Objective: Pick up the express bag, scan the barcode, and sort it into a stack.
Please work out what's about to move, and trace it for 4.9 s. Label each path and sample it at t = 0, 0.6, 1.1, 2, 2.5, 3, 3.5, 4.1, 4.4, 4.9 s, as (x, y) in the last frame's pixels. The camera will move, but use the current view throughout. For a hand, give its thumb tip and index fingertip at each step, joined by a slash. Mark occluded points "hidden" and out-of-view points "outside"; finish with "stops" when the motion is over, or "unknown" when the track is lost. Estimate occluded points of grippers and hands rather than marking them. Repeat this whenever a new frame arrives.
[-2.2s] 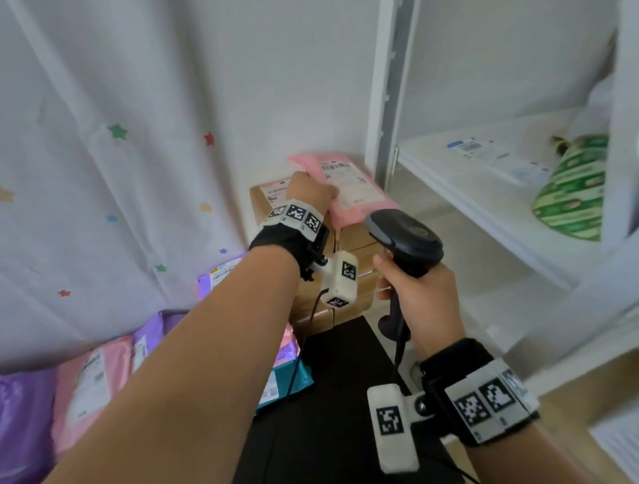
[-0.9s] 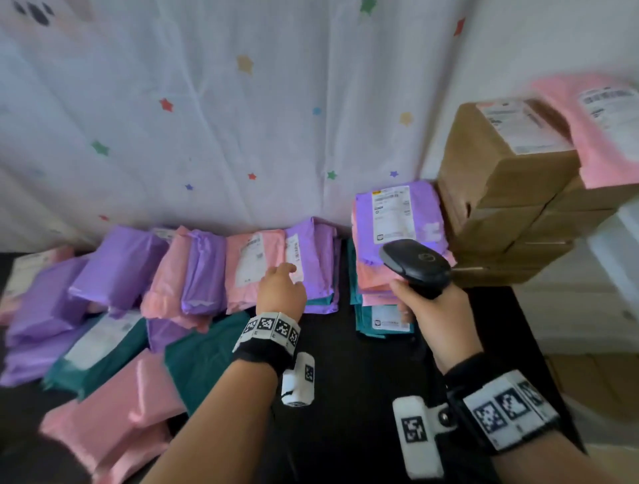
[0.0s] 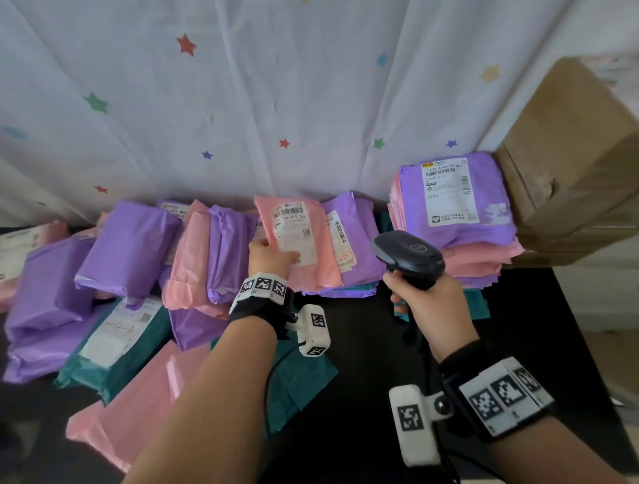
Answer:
black barcode scanner: (409, 259) (415, 263) (431, 270) (457, 266) (465, 259) (447, 269) (447, 266) (554, 236) outside outside
pink express bag: (298, 239) (337, 220) (350, 232) (368, 237) (390, 240) (355, 230) (353, 231) (416, 171) (584, 75) (629, 80)
left hand: (294, 255)/(270, 244) (340, 256)/(330, 237) (346, 260)/(327, 236) (359, 263)/(345, 242) (342, 216)/(351, 224) (324, 215)/(332, 218) (315, 216)/(329, 218) (365, 133)/(388, 140) (535, 25)/(555, 32) (625, 43)/(576, 19)
right hand: (388, 275)/(392, 274) (388, 282)/(392, 278) (404, 286)/(410, 286) (425, 281)/(439, 269) (447, 287)/(454, 284) (415, 284)/(421, 286) (413, 279)/(420, 281) (507, 245)/(521, 246) outside outside

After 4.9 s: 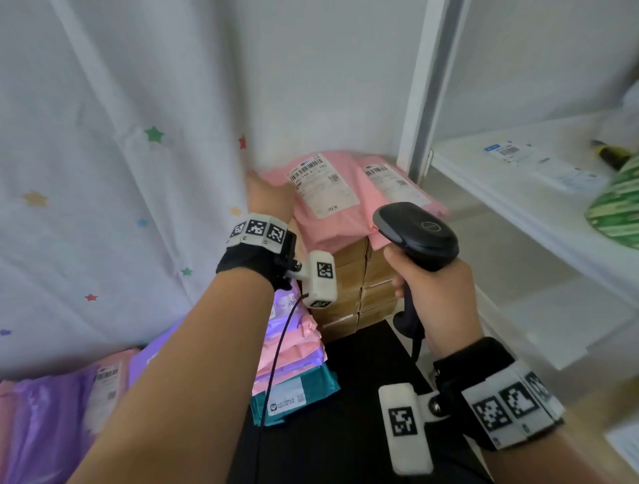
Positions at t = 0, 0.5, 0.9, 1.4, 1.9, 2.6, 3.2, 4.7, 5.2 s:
black barcode scanner: (417, 237) (411, 246) (360, 299) (253, 361) (240, 373) (256, 372) (298, 349) (338, 339) (343, 339)
purple express bag: (285, 307) (285, 307) (285, 307) (285, 307) (285, 307) (285, 307) (241, 313) (271, 296) (271, 299)
purple express bag with orange writing: hidden (163, 376) (163, 376) (169, 371) (166, 376) (181, 373) (172, 375) stops
left hand: (283, 187)/(260, 176) (336, 231)/(334, 196) (257, 292)/(245, 267) (158, 402)/(138, 412) (145, 409)/(146, 396) (157, 389)/(125, 356) (221, 327)/(212, 341) (313, 337)/(283, 291) (295, 346)/(296, 307)
right hand: (388, 247)/(393, 262) (384, 259)/(388, 269) (333, 315)/(339, 314) (233, 382)/(244, 377) (222, 393)/(230, 386) (237, 392)/(247, 388) (277, 366)/(291, 360) (320, 351)/(328, 352) (325, 352)/(333, 351)

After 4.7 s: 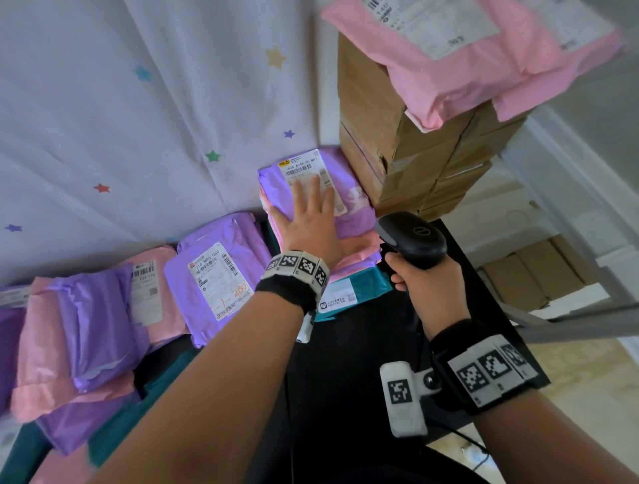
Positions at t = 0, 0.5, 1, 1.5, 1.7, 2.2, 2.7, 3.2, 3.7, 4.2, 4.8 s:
black barcode scanner: (411, 240) (418, 241) (403, 244) (350, 261) (336, 268) (284, 288) (262, 309) (278, 304) (372, 270) (389, 261) (315, 280)
purple express bag with orange writing: (218, 277) (218, 277) (218, 277) (224, 274) (223, 275) (200, 276) (193, 272) (197, 274) (286, 192) (318, 201) (307, 211)
purple express bag: hidden hidden hidden hidden hidden hidden hidden hidden (200, 270) (200, 270) (221, 270)
left hand: (377, 237)/(335, 182) (347, 247)/(347, 202) (320, 201)/(309, 173) (215, 302)/(176, 296) (212, 310)/(178, 302) (179, 309)/(176, 301) (179, 308)/(176, 300) (188, 304)/(182, 298) (272, 215)/(266, 209) (282, 201)/(256, 196) (218, 291)/(202, 291)
right hand: (388, 254)/(398, 255) (393, 255)/(403, 254) (378, 259)/(386, 259) (328, 281)/(340, 277) (316, 288)/(325, 288) (262, 308)/(270, 303) (237, 331)/(244, 327) (254, 325)/(259, 327) (341, 289)/(351, 279) (358, 276)/(368, 276) (291, 298)/(303, 291)

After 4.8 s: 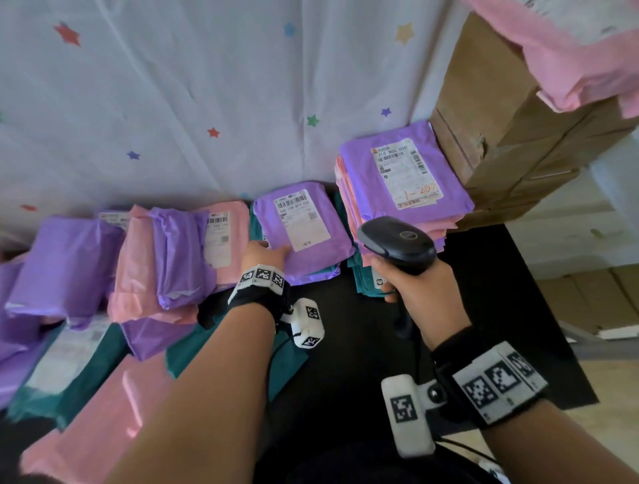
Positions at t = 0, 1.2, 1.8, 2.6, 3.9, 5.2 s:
black barcode scanner: (398, 245) (355, 249) (370, 249) (497, 238) (363, 261) (345, 243)
purple express bag: (302, 226) (274, 224) (280, 222) (413, 163) stops
teal express bag: hidden hidden hidden (292, 234) (292, 238) (257, 254)
left hand: (288, 248)/(270, 246) (249, 256)/(256, 246) (250, 255)/(257, 241) (384, 175)/(368, 156) (280, 264)/(271, 258) (216, 272)/(207, 257)
right hand: (373, 258)/(383, 254) (327, 266)/(334, 260) (342, 266)/(348, 266) (462, 248)/(469, 244) (344, 276)/(351, 272) (311, 277)/(320, 259)

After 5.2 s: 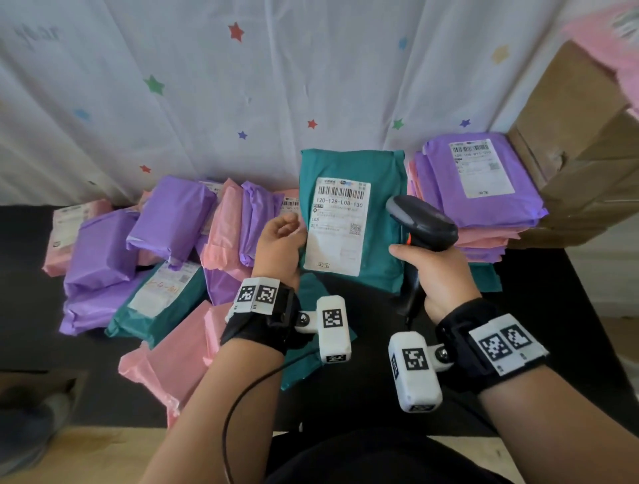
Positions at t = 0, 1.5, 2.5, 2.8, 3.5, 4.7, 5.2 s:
black barcode scanner: (423, 225) (438, 221) (439, 222) (511, 217) (574, 223) (446, 247) (432, 244)
teal express bag: (351, 218) (355, 196) (352, 183) (431, 138) (489, 163) (482, 169) (482, 169)
purple express bag: hidden (374, 258) (374, 258) (374, 258) (374, 258) (366, 221) (365, 218)
left hand: (306, 233)/(302, 219) (344, 228)/(335, 206) (343, 216)/(339, 201) (407, 169)/(391, 156) (471, 168)/(446, 160) (345, 247)/(343, 244) (329, 233)/(331, 228)
right hand: (388, 250)/(396, 237) (414, 234)/(419, 226) (413, 235)/(417, 228) (477, 227)/(487, 215) (538, 233)/(548, 230) (426, 259)/(433, 252) (409, 255)/(413, 250)

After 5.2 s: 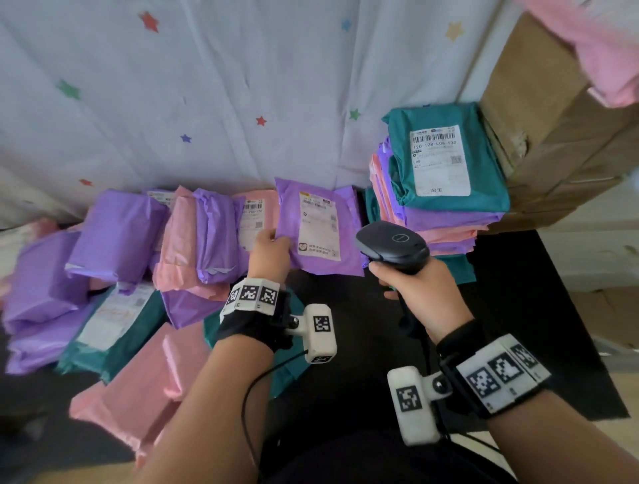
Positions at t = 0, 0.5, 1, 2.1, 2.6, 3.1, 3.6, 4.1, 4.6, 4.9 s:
black barcode scanner: (393, 247) (381, 217) (369, 224) (400, 219) (513, 213) (497, 213) (399, 247) (384, 253) (366, 246) (376, 236)
purple express bag: (319, 227) (310, 219) (296, 206) (310, 187) (449, 133) (453, 147) stops
purple express bag: hidden hidden hidden (313, 211) (313, 211) (313, 211) (327, 223) (324, 221) (276, 213) (297, 221)
left hand: (288, 241)/(290, 235) (297, 226)/(295, 219) (285, 216)/(281, 212) (290, 202)/(293, 200) (421, 147)/(405, 133) (388, 133)/(364, 125) (316, 259)/(294, 251) (303, 247)/(305, 246) (265, 249)/(270, 238) (286, 259)/(295, 240)
right hand: (370, 262)/(375, 255) (372, 251)/(375, 247) (349, 243)/(355, 236) (371, 236)/(380, 241) (483, 242)/(491, 235) (474, 241)/(484, 233) (392, 274)/(398, 266) (375, 281)/(382, 273) (342, 259)/(352, 257) (355, 261)/(363, 256)

